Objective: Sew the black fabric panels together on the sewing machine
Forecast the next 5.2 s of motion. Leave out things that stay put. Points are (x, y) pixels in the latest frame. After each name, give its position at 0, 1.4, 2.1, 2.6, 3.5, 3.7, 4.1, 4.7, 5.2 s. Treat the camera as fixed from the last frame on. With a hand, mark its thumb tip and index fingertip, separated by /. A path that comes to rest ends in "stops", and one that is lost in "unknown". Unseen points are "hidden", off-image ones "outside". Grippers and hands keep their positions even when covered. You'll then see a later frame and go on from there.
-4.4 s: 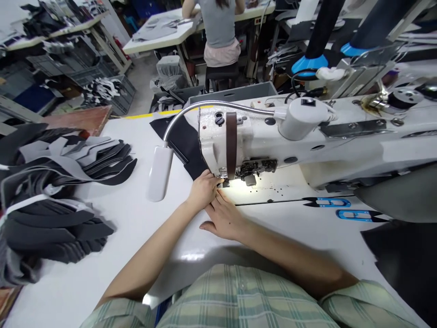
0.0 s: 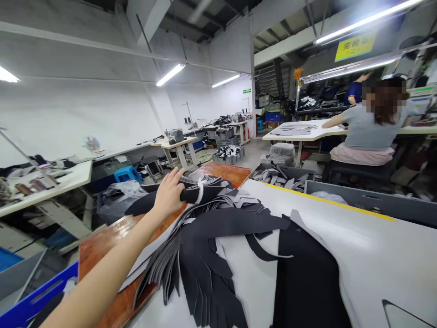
bundle of wide black and grey panels: (188, 195) outside outside outside outside outside outside outside outside
white fabric tie: (200, 191) outside outside outside outside outside outside outside outside
left hand: (184, 198)/(183, 194) outside outside outside outside outside outside outside outside

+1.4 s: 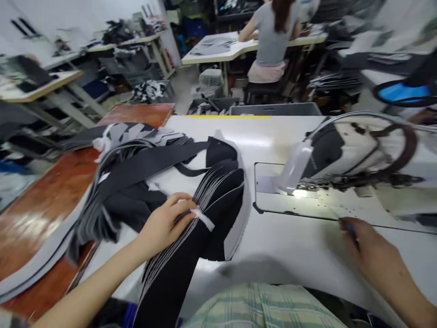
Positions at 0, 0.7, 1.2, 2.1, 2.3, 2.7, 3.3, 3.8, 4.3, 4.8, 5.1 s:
bundle of wide black and grey panels: (191, 232) (189, 243) (187, 240) (187, 242) (186, 241) (186, 245) (186, 243) (185, 246) (189, 243) (195, 254) (90, 249)
blue thread snips: (351, 232) (217, 220) (218, 216) (219, 217) (227, 211) (218, 215) (219, 218) (220, 218) (237, 205) (239, 208) (259, 189)
white fabric tie: (203, 219) (200, 226) (201, 224) (202, 226) (199, 224) (201, 227) (201, 228) (202, 225) (219, 253) (219, 253) hidden
left hand: (191, 211)/(195, 210) (194, 213)/(200, 216) (199, 211)/(198, 217) (200, 214)/(200, 218) (197, 211)/(196, 216) (201, 214)/(200, 217) (201, 213)/(199, 220) (198, 207)/(195, 212) (208, 214)/(207, 208) (218, 231)/(211, 210) (110, 218)/(121, 191)
right hand: (325, 230)/(315, 220) (210, 220)/(224, 223) (210, 214)/(223, 224) (212, 217)/(232, 219) (216, 213)/(237, 217) (207, 218)/(230, 217) (210, 216)/(230, 219) (209, 218)/(230, 223) (215, 210)/(229, 212) (224, 219)/(229, 211) (229, 206)/(235, 201)

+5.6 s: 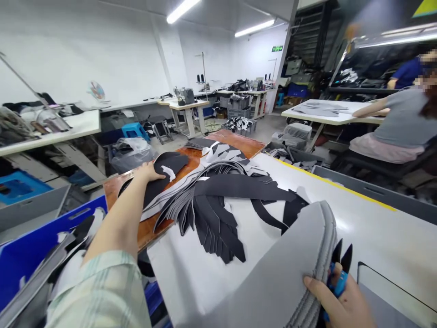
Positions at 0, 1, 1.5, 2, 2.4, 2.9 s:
bundle of wide black and grey panels: (156, 178) (166, 183) (166, 183) hidden hidden hidden
stack of curved grey-backed panels: (294, 273) (229, 198) (256, 197) (296, 195) stops
blue thread snips: (339, 273) outside outside hidden hidden hidden
left hand: (175, 171)/(167, 165) (241, 188)/(243, 184) unknown
right hand: (304, 269)/(309, 266) (367, 312)/outside outside outside outside outside

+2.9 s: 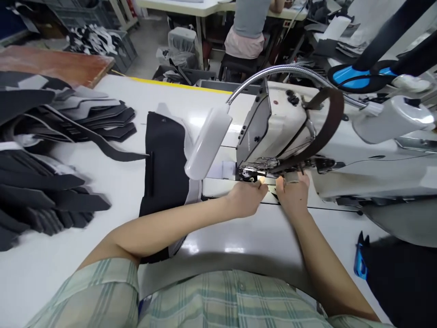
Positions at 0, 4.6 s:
left hand: (254, 201)/(262, 189) outside/(10, 166)
right hand: (280, 179)/(276, 182) (143, 210)/(147, 198)

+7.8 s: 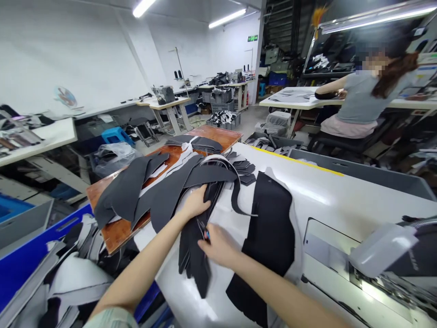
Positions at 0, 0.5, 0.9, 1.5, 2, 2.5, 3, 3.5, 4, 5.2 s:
black fabric panel with grey backing: (270, 237) (270, 237) (267, 255) (261, 289) (255, 277) (257, 308) (269, 316) (285, 319) (288, 319) (296, 320)
stack of curved grey-backed panels: (171, 190) (167, 192) (180, 192) (183, 194) (175, 193) stops
blue thread snips: (204, 231) (334, 308) outside stops
bundle of narrow dark fabric strips: (197, 232) (224, 218) stops
curved black fabric strip: hidden hidden hidden (213, 174) (217, 193) (239, 235) (260, 242) (275, 248) (280, 250) (289, 252)
left hand: (208, 202)/(209, 185) (199, 166)/(196, 167) (201, 168)/(195, 167) (209, 178)/(203, 177) (232, 196)/(237, 195) (306, 268)/(317, 261) (332, 278)/(338, 274) (334, 281)/(349, 281) (341, 282)/(353, 284) (356, 289)/(352, 290)

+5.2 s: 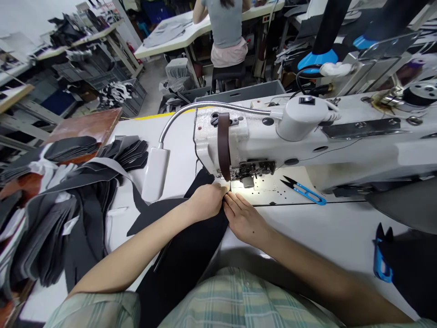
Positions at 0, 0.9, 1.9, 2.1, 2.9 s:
black fabric panel with grey backing: (186, 251) (192, 231) (193, 206) (194, 204) (195, 182)
curved black fabric strip: (167, 210) (180, 205) (198, 211) (199, 211) hidden
right hand: (230, 213)/(222, 202) (224, 213)/(220, 208) (224, 215)/(222, 215) (227, 217)/(225, 223) (227, 212)/(222, 203)

